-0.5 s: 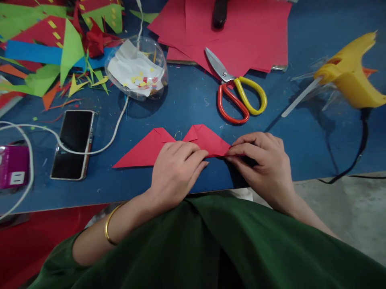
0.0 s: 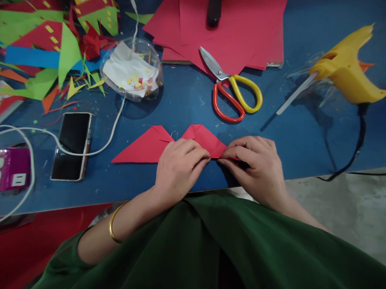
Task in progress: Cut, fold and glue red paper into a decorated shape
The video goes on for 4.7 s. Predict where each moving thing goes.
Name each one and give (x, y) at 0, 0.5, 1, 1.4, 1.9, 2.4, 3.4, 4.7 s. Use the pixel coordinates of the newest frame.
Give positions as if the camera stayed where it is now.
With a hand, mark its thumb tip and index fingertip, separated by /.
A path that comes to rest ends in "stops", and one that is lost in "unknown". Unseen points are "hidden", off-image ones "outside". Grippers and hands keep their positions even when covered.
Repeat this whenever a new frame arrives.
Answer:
folded red paper shape: (185, 142) (185, 141) (184, 140) (184, 142) (184, 141) (183, 141) (181, 145) (174, 150)
left hand: (208, 156)/(207, 160) (210, 155)/(207, 158) (209, 153)/(203, 159) (206, 155)/(203, 157) (208, 154)/(205, 158) (206, 153)/(199, 157) (190, 151)/(184, 157) (164, 153)/(158, 159)
right hand: (221, 156)/(222, 159) (231, 156)/(231, 158) (233, 156)/(235, 158) (232, 155)/(227, 158) (229, 154)/(230, 156) (234, 152)/(228, 150) (203, 183)/(199, 157) (180, 188)/(179, 159)

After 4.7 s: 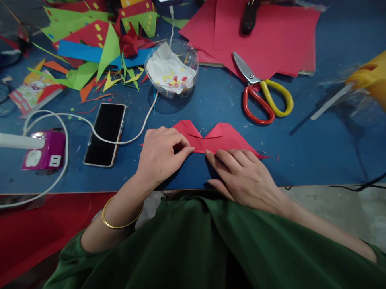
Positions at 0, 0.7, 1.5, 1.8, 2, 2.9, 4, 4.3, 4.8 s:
left hand: (193, 147)/(187, 152) (186, 146)/(177, 151) (165, 146)/(160, 150) (163, 145)/(158, 150) (163, 146)/(157, 150) (182, 178)/(178, 154) (196, 184)/(186, 152) (199, 180)/(187, 151) (180, 172)/(170, 147)
right hand: (208, 181)/(207, 154) (197, 180)/(195, 153) (185, 180)/(182, 151) (183, 180)/(178, 149) (181, 179)/(178, 149) (185, 173)/(178, 149) (195, 175)/(190, 151) (210, 176)/(211, 152) (256, 174)/(257, 153)

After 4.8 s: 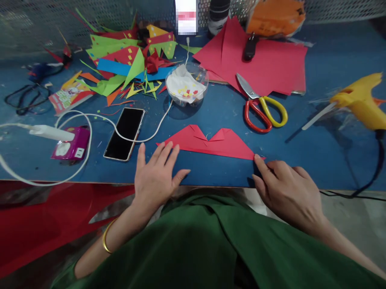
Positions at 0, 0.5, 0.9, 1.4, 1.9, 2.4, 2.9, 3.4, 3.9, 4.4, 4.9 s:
left hand: (188, 168)/(180, 146) (175, 155)/(174, 141) (179, 151)/(182, 148) (185, 151)/(182, 146) (185, 151)/(183, 147) (184, 151)/(183, 147) (182, 150)/(180, 154) (182, 150)/(180, 154) (180, 150)/(178, 155) (179, 147)/(177, 152) (206, 168)/(204, 148)
right hand: (255, 175)/(257, 156) (256, 167)/(261, 154) (261, 157)/(262, 150) (260, 156)/(262, 145) (260, 157)/(260, 147) (261, 156)/(260, 147) (260, 156)/(260, 147) (258, 157)/(259, 149) (259, 156)/(260, 148) (239, 164)/(241, 150) (208, 165)/(209, 146)

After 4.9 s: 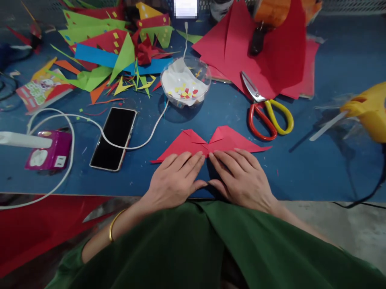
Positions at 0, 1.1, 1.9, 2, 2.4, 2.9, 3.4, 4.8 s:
folded red paper shape: (208, 149) (208, 150) (208, 151) (208, 151) (212, 158) (213, 160) (212, 159) (216, 155)
left hand: (207, 180)/(205, 158) (206, 180)/(203, 158) (198, 163)/(201, 159) (198, 161)/(201, 158) (202, 166)/(204, 165) (210, 169)/(214, 167) (211, 166)/(211, 166) (221, 162)/(215, 165)
right hand: (209, 178)/(210, 156) (214, 177)/(211, 157) (224, 161)/(215, 158) (222, 160)/(217, 158) (227, 169)/(218, 168) (239, 169)/(234, 169) (230, 167)/(230, 166) (231, 160)/(232, 164)

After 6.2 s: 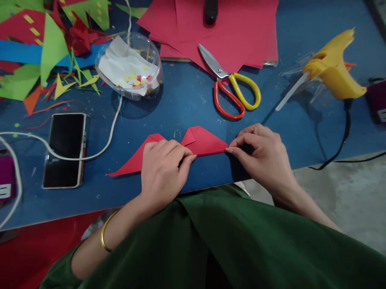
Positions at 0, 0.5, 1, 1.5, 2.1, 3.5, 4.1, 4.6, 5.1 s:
folded red paper shape: (186, 147) (186, 146) (187, 145) (186, 146) (186, 146) (186, 146) (181, 150) (179, 143) (177, 147)
left hand: (195, 152)/(191, 160) (196, 152)/(191, 159) (198, 151)/(189, 160) (197, 151)/(189, 160) (197, 152)/(190, 160) (196, 152)/(190, 160) (188, 154)/(183, 162) (184, 148)/(181, 153) (177, 149)/(176, 158)
right hand: (228, 145)/(230, 150) (230, 143)/(233, 147) (238, 143)/(234, 144) (229, 163)/(225, 149) (214, 172)/(214, 151) (212, 174)/(210, 153) (202, 180)/(196, 157) (195, 169)/(193, 148) (194, 172)/(189, 151)

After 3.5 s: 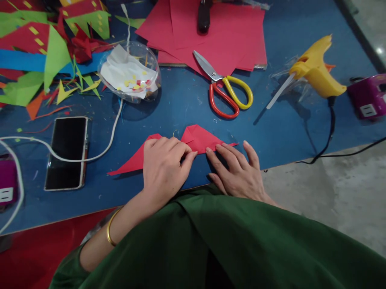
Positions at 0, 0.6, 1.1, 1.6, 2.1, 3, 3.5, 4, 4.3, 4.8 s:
folded red paper shape: (185, 144) (180, 149) (178, 142) (176, 146) (175, 147) (174, 147) stops
left hand: (195, 150)/(189, 158) (187, 152)/(183, 160) (183, 147)/(180, 152) (177, 148)/(175, 156) (172, 149)/(170, 158) (165, 152)/(165, 160) (156, 155)/(155, 163) (151, 157)/(151, 165) (151, 157)/(150, 165) (143, 160)/(143, 167)
right hand: (210, 172)/(208, 151) (201, 177)/(195, 155) (194, 166)/(192, 146) (193, 170)/(188, 150) (190, 171)/(182, 151) (179, 175)/(172, 153) (181, 175)/(170, 153) (175, 177)/(167, 155) (169, 181)/(159, 159) (166, 181)/(155, 160)

